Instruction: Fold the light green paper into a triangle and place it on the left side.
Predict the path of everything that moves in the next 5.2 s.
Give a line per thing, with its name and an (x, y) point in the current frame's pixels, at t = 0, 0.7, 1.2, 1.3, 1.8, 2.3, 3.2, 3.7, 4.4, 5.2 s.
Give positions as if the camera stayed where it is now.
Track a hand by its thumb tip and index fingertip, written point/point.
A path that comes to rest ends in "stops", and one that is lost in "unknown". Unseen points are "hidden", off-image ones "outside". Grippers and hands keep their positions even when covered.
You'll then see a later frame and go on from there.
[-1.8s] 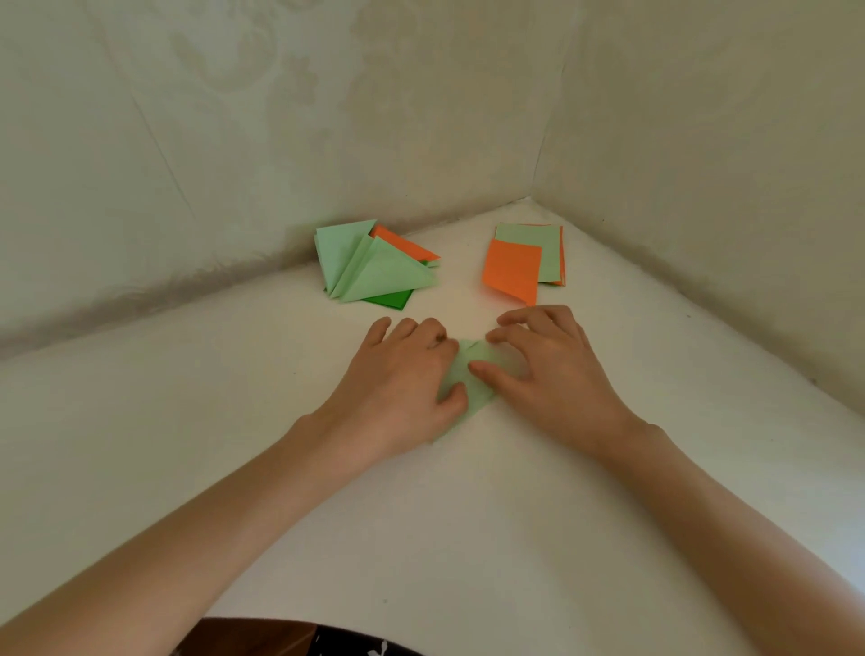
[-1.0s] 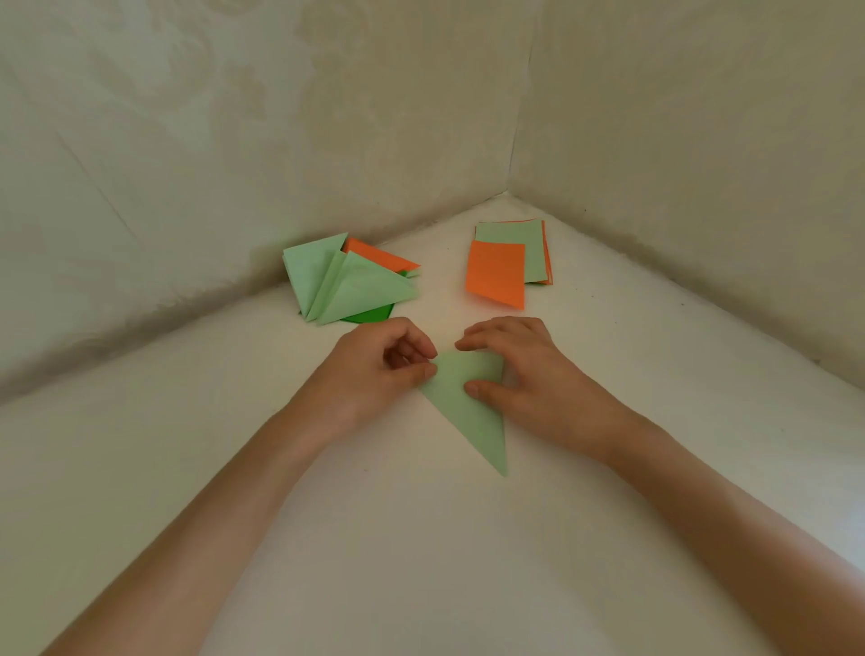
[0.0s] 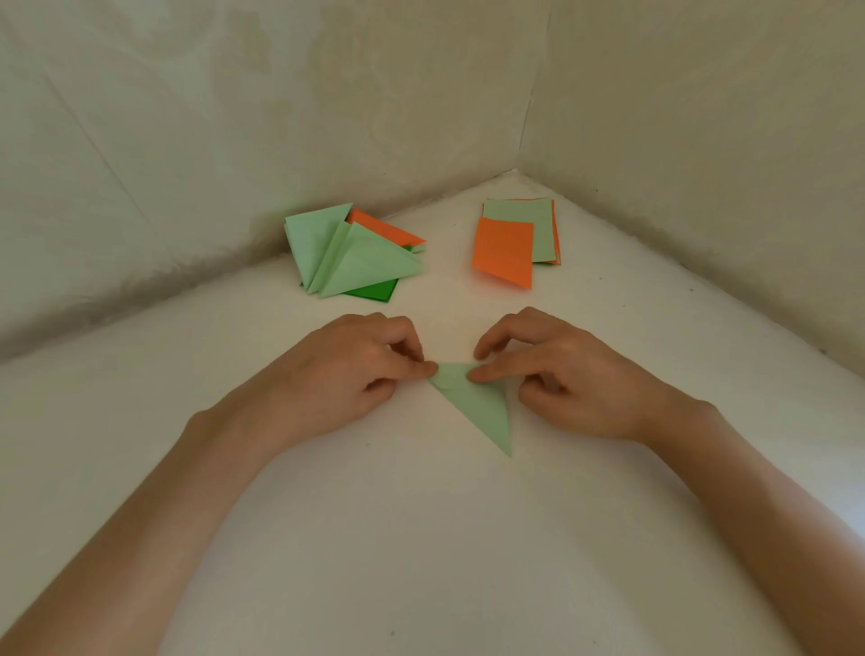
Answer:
light green folded paper: (482, 395) (475, 391) (474, 377) (474, 377) (472, 333) (480, 329) (484, 344) (496, 356) (507, 403) (479, 377)
left hand: (399, 369)/(436, 368) (451, 356)/(442, 340) (459, 369)/(428, 349) (458, 371)/(426, 350) (455, 343)/(449, 331) (456, 338)/(471, 336) (464, 359)/(479, 359) (460, 352)/(472, 353) (460, 374)/(462, 393) (440, 338)/(454, 335)
right hand: (527, 373)/(468, 379) (453, 398)/(457, 360) (457, 393)/(457, 351) (457, 392)/(459, 353) (472, 354)/(475, 344) (490, 348)/(483, 353) (492, 354)/(478, 355) (492, 335)/(493, 341) (501, 369)/(473, 375) (475, 362)/(465, 339)

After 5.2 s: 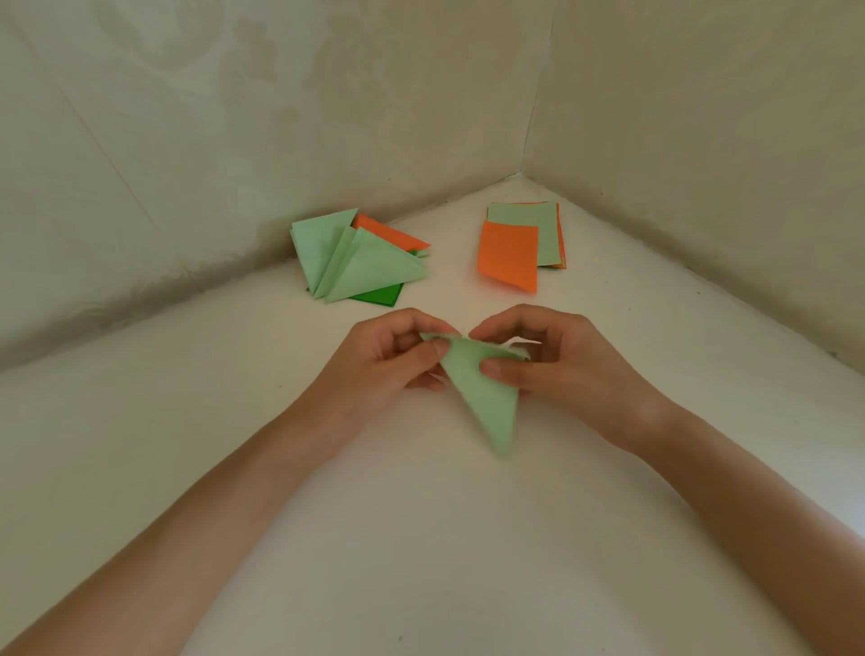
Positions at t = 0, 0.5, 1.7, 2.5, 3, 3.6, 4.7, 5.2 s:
light green folded paper: (485, 381) (502, 373) (487, 376) (484, 382) (513, 371) (499, 368) (497, 387) (492, 383)
left hand: (445, 343)/(460, 339) (468, 368)/(467, 344) (442, 358)/(453, 342) (438, 330)/(444, 335) (436, 354)/(464, 349) (452, 355)/(452, 344) (452, 364)/(436, 355) (455, 362)/(449, 358)
right hand: (481, 366)/(471, 343) (503, 332)/(479, 346) (503, 332)/(495, 328) (529, 360)/(471, 351) (540, 297)/(491, 336) (484, 345)/(478, 315) (503, 345)/(504, 342) (591, 420)/(509, 410)

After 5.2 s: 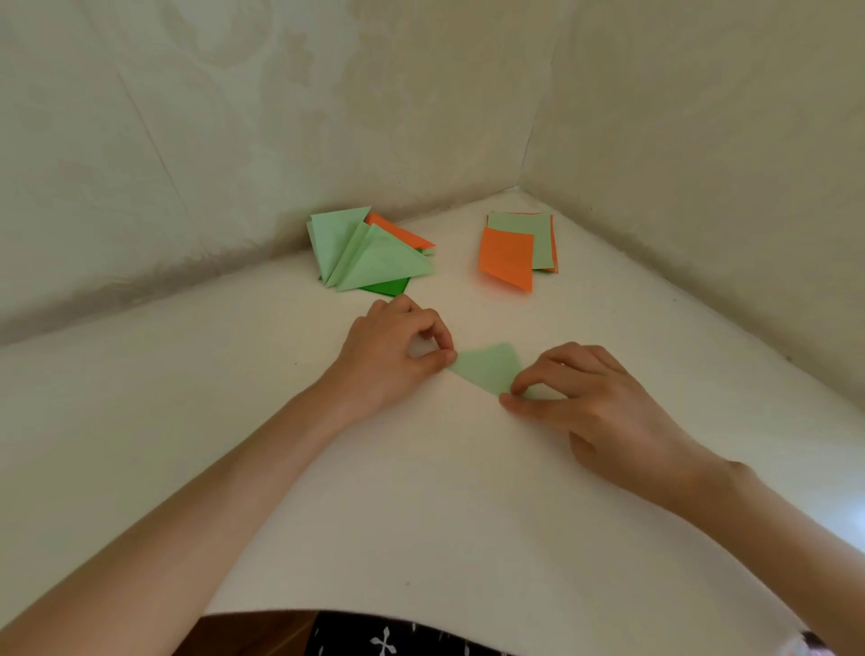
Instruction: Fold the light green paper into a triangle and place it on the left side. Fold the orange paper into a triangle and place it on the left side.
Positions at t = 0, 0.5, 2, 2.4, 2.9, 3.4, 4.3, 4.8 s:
light green folded paper: (492, 368) (479, 363) (469, 341) (392, 262) (375, 253) (394, 261) stops
orange folded paper: (507, 258) (507, 258) (507, 258) (507, 258) (507, 258) (501, 244) (481, 320) (473, 339)
left hand: (457, 350)/(452, 345) (444, 344)/(439, 341) (451, 348)/(443, 354) (369, 263)/(363, 260) (345, 283)/(361, 277) (364, 298)/(375, 289) (472, 320)/(470, 301) (485, 360)/(495, 329)
right hand: (579, 402)/(506, 395) (537, 392)/(480, 377) (474, 344)/(468, 330) (408, 266)/(415, 264) (421, 283)/(397, 272) (484, 273)/(509, 241) (517, 337)/(500, 333) (532, 334)/(524, 334)

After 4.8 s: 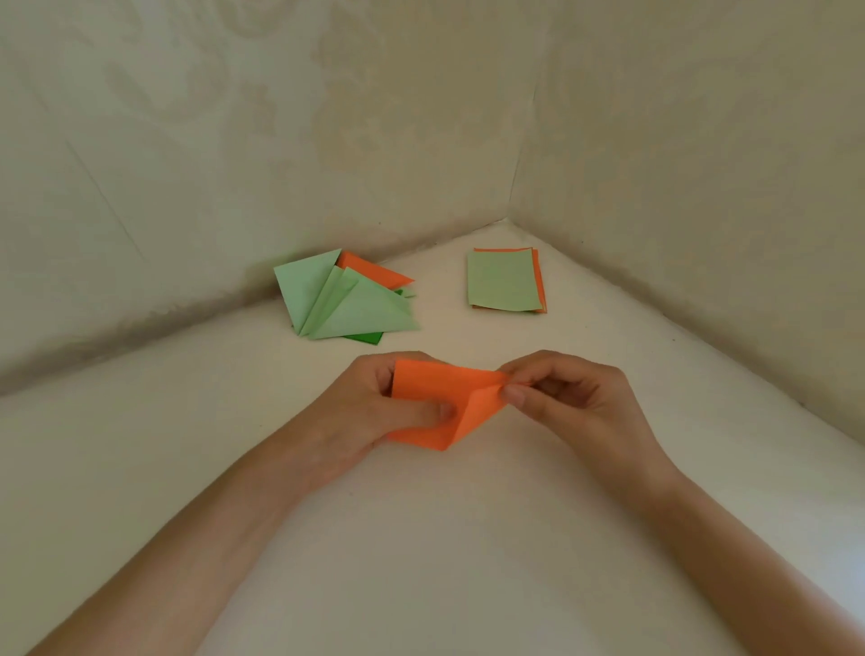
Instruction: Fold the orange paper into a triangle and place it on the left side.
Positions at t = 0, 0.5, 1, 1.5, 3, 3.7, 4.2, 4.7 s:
orange folded paper: (443, 402) (456, 418) (458, 417) (451, 409) (440, 415) stops
left hand: (459, 422)/(470, 386) (473, 398)/(483, 375) (468, 393)/(483, 373) (458, 384)/(469, 370) (430, 476)/(428, 450) (409, 448)/(410, 437) (440, 426)/(415, 395) (424, 415)/(415, 412)
right hand: (509, 395)/(502, 393) (496, 399)/(502, 405) (497, 392)/(509, 368) (519, 375)/(501, 389) (460, 409)/(484, 367) (521, 422)/(473, 423) (476, 369)/(467, 361) (454, 375)/(439, 359)

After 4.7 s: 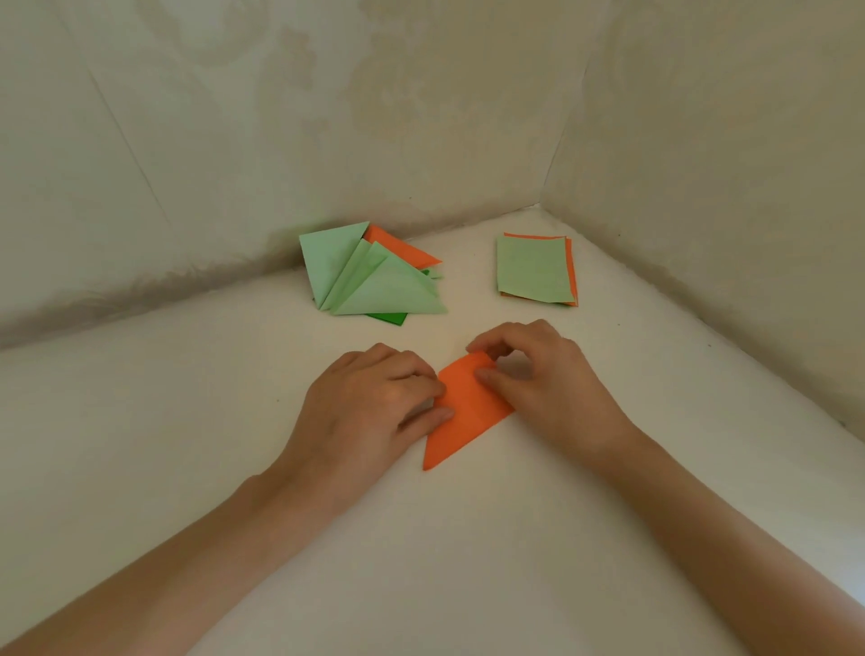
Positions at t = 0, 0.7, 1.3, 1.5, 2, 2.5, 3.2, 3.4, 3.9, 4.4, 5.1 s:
right hand: (481, 365)/(466, 347) (477, 379)/(466, 388) (480, 375)/(465, 384) (477, 378)/(466, 386) (478, 379)/(468, 388) (481, 377)/(461, 381) (540, 401)/(480, 354) (534, 399)/(482, 341) (513, 404)/(471, 368) (570, 395)/(510, 354) (471, 403)/(478, 356)

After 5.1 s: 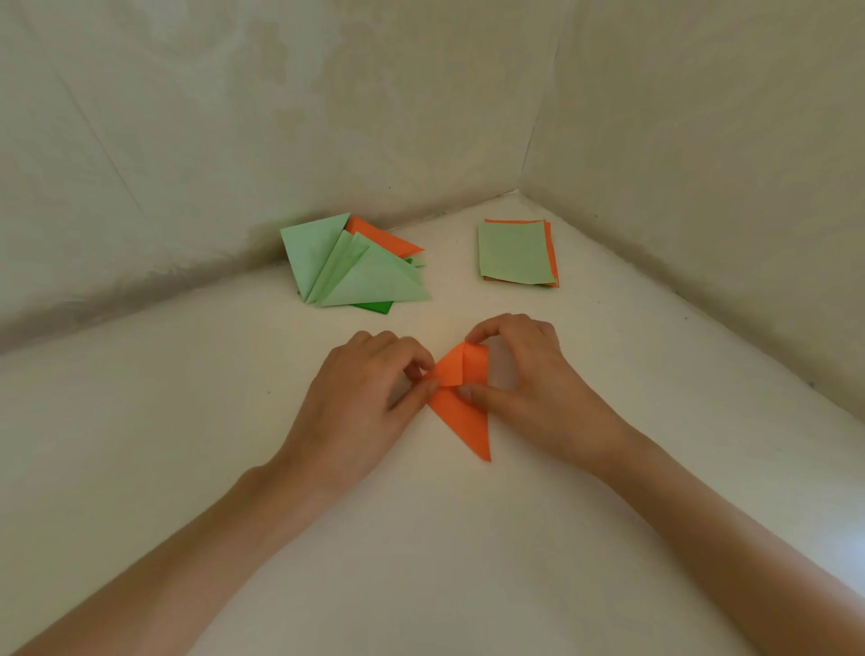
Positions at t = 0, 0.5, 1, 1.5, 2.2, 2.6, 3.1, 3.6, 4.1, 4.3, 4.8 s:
orange folded paper: (464, 395) (459, 399) (462, 413) (463, 412) (463, 409) (466, 409) (473, 378) (480, 393) (463, 394) (470, 392) (476, 403)
left hand: (439, 373)/(432, 371) (432, 383)/(434, 382) (408, 396)/(431, 397) (394, 412)/(424, 399) (401, 413)/(419, 404) (412, 412)/(432, 394) (450, 358)/(443, 335) (455, 368)/(445, 383) (428, 357)/(445, 349) (442, 358)/(442, 351) (434, 360)/(451, 353)
right hand: (459, 385)/(464, 339) (451, 378)/(446, 353) (514, 413)/(464, 386) (528, 410)/(471, 382) (512, 422)/(455, 395) (474, 418)/(453, 353) (471, 346)/(462, 360) (490, 352)/(470, 355) (485, 383)/(456, 373) (493, 382)/(455, 379) (480, 368)/(476, 376)

